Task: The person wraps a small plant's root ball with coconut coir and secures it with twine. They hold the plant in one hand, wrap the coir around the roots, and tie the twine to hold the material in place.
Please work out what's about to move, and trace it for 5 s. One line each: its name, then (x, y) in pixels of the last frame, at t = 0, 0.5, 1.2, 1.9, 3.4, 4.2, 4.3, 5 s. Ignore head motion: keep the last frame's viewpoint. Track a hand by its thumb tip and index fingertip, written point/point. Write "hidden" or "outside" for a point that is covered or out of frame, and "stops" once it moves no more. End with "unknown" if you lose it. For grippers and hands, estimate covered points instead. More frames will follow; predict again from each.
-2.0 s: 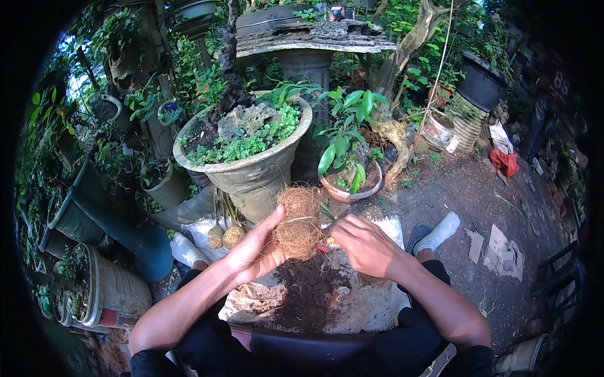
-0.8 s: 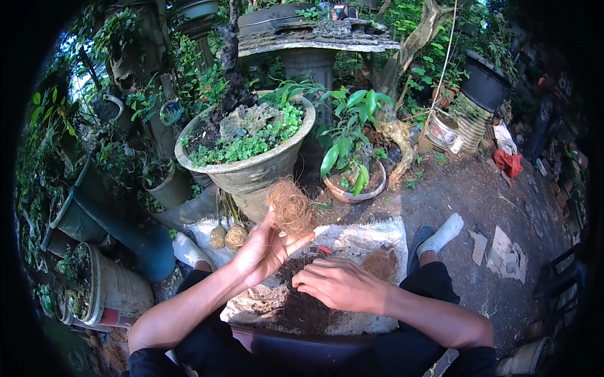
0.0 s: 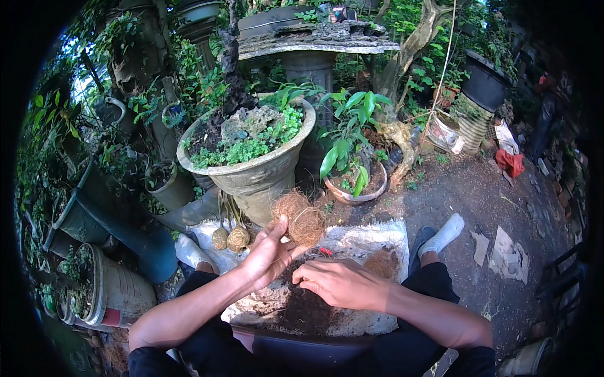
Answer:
coir-wrapped root ball with leaf: (298, 218) (305, 224) (323, 255) (338, 278) (333, 278) (330, 278) (329, 276) (325, 273)
small spool of yellow twine: hidden (342, 260) (351, 239) (340, 242) (338, 236) (348, 241) (349, 239) (331, 230)
left hand: (284, 216)/(297, 215) (296, 222)/(296, 215) (321, 259)/(316, 233) (331, 290)/(332, 248) (329, 269)/(330, 247) (322, 271)/(323, 243) (322, 270)/(322, 241) (321, 268)/(318, 235)
right hand: (304, 290)/(301, 282) (327, 270)/(323, 262) (338, 248)/(338, 242) (329, 255)/(329, 243) (329, 252)/(333, 239) (329, 247)/(330, 237) (327, 246)/(328, 235) (322, 241)/(319, 231)

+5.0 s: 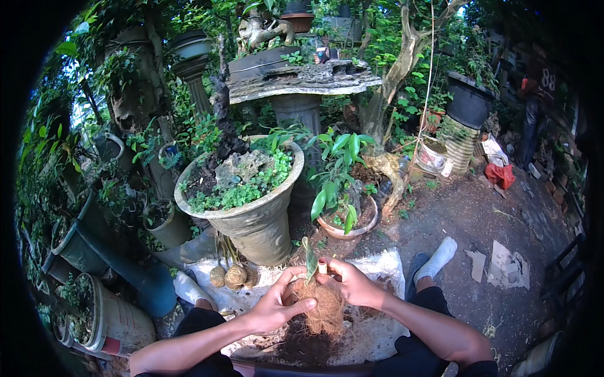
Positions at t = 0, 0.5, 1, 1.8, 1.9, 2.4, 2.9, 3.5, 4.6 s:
coir-wrapped root ball with leaf: (319, 306) (322, 302) (321, 306) (297, 263) (294, 263) (282, 258) (298, 272) (317, 258) (331, 296)
small spool of yellow twine: (323, 267) (324, 265) (322, 275) (317, 293) (312, 299) (317, 304) (323, 293) (349, 261) (354, 265)
left hand: (315, 303)/(311, 272) (320, 299)/(314, 272) (322, 306)/(318, 280) (279, 254)/(293, 252) (278, 252)/(292, 251) (274, 251)/(272, 241) (307, 280)/(290, 249) (325, 263)/(315, 238) (339, 290)/(330, 273)
right hand: (315, 278)/(311, 269) (330, 286)/(310, 270) (319, 296)/(311, 278) (318, 297)/(316, 291) (314, 302)/(312, 297) (316, 308)/(312, 304) (315, 304)/(313, 299) (332, 268)/(329, 267) (338, 275)/(335, 271)

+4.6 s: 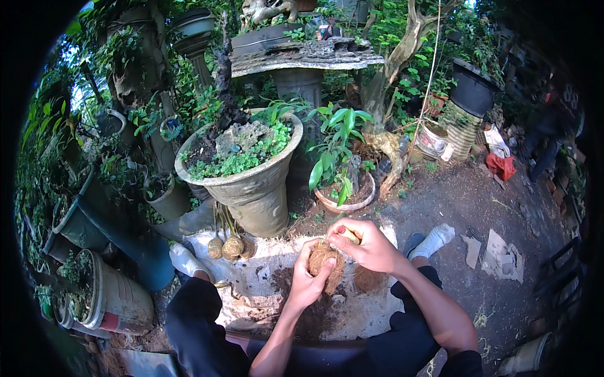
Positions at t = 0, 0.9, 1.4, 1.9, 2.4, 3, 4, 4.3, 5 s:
coir-wrapped root ball with leaf: (325, 265) (326, 273) (324, 277) (325, 278) (319, 274) (334, 265) (313, 250) (297, 249) (278, 246)
small spool of yellow twine: (347, 234) (348, 237) (344, 240) (339, 244) (330, 242) (344, 233) (336, 237) (330, 245) (313, 282)
left hand: (333, 259)/(324, 242) (324, 261)/(320, 245) (322, 267)/(321, 245) (319, 261)/(320, 245) (312, 259)/(311, 240) (335, 264)/(323, 244) (288, 248)/(304, 236) (273, 245)/(298, 234) (260, 246)/(273, 231)
right hand: (331, 242)/(329, 239) (333, 244)/(333, 239) (324, 247)/(331, 239) (322, 250)/(329, 240) (319, 248)/(321, 243) (328, 237)/(329, 237) (332, 246)/(327, 232) (328, 255)/(325, 242) (318, 290)/(322, 280)

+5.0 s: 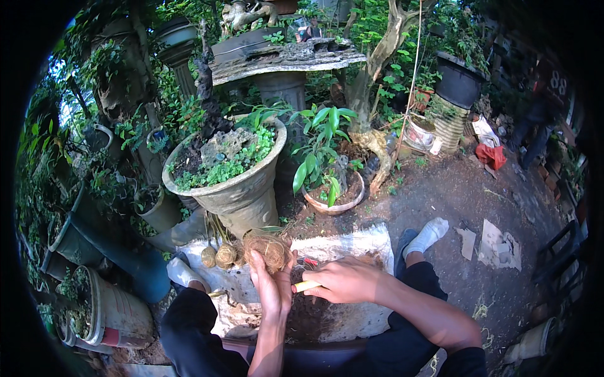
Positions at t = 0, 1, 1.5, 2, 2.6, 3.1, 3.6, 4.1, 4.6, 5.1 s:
coir-wrapped root ball with leaf: (268, 252) (293, 251) (326, 265) (334, 271) (330, 272) (317, 271) (313, 272) (276, 254) (270, 250) (271, 251)
small spool of yellow twine: (306, 286) (320, 259) (340, 238) (345, 232) (339, 238) (328, 235) (323, 240) (317, 245) (313, 256) (310, 267)
left hand: (249, 253)/(262, 237) (310, 259)/(279, 240) (341, 278)/(317, 245) (348, 288)/(326, 250) (344, 291)/(321, 253) (319, 288)/(304, 248) (301, 291)/(307, 248) (254, 261)/(284, 240) (257, 252)/(283, 232) (261, 254)/(271, 240)
right hand: (311, 294)/(314, 284) (314, 270)/(311, 263) (324, 249)/(321, 243) (328, 240)/(328, 238) (322, 245)/(325, 241) (315, 237)/(316, 238) (316, 228)/(310, 238) (305, 250)/(308, 245) (300, 276)/(302, 272) (288, 309)/(296, 294)

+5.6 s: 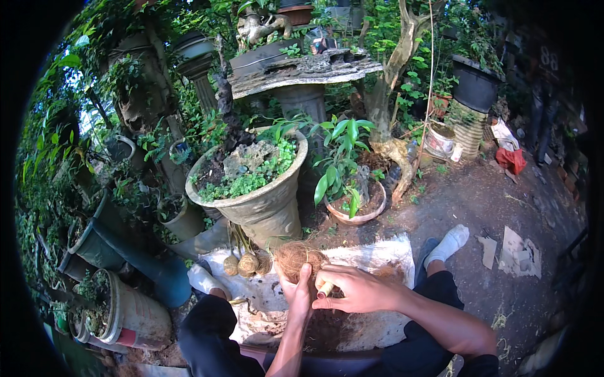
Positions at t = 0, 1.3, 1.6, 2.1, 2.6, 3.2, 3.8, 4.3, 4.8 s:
coir-wrapped root ball with leaf: (298, 262) (339, 286) (341, 285) (348, 294) (344, 289) (344, 286) (342, 285) (338, 280) (338, 280)
small spool of yellow twine: (325, 288) (348, 257) (347, 256) (346, 260) (344, 256) (351, 246) (352, 243) (351, 242) (353, 248)
left hand: (304, 263)/(285, 250) (322, 273)/(329, 266) (337, 276)/(327, 261) (340, 282)/(340, 263) (337, 277)/(334, 261) (344, 279)/(346, 265) (327, 279)/(342, 262) (317, 277)/(331, 260) (318, 279)/(328, 258)
right hand: (315, 305)/(324, 290) (338, 270)/(335, 272) (337, 267)/(334, 265) (337, 272)/(337, 263) (336, 265)/(342, 258) (343, 255)/(347, 247) stops

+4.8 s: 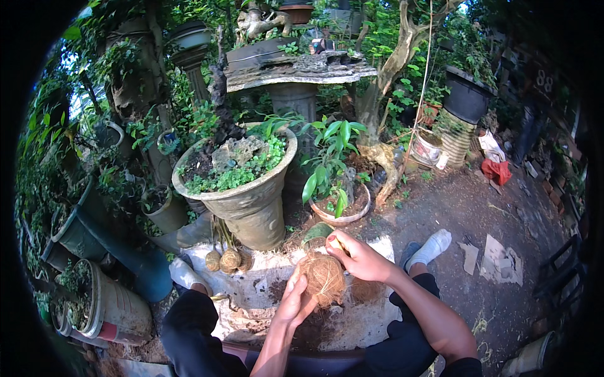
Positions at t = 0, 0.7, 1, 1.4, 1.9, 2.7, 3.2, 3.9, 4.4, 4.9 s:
coir-wrapped root ball with leaf: (323, 278) (336, 284) (340, 285) (328, 284) (305, 269) (305, 265) (331, 270) (307, 308) (337, 327) (343, 305)
small spool of yellow twine: (339, 247) (345, 242) (348, 243) (347, 245) (338, 256) hidden hidden (328, 359) (360, 367) (376, 343)
left hand: (303, 276)/(313, 256) (318, 285)/(321, 260) (323, 287)/(327, 261) (306, 290)/(319, 256) (283, 265)/(305, 249) (292, 263)/(298, 249) (324, 270)/(325, 246) (316, 318)/(285, 280) (339, 345)/(321, 291) (347, 322)/(325, 281)
right hand: (328, 250)/(330, 245) (333, 248)/(332, 247) (336, 251)/(337, 248) (337, 254)/(336, 251) (332, 265)/(326, 261) (327, 308)/(316, 304) (350, 326)/(340, 319) (320, 360)/(315, 353) (344, 371)/(341, 360) (360, 346)/(360, 338)

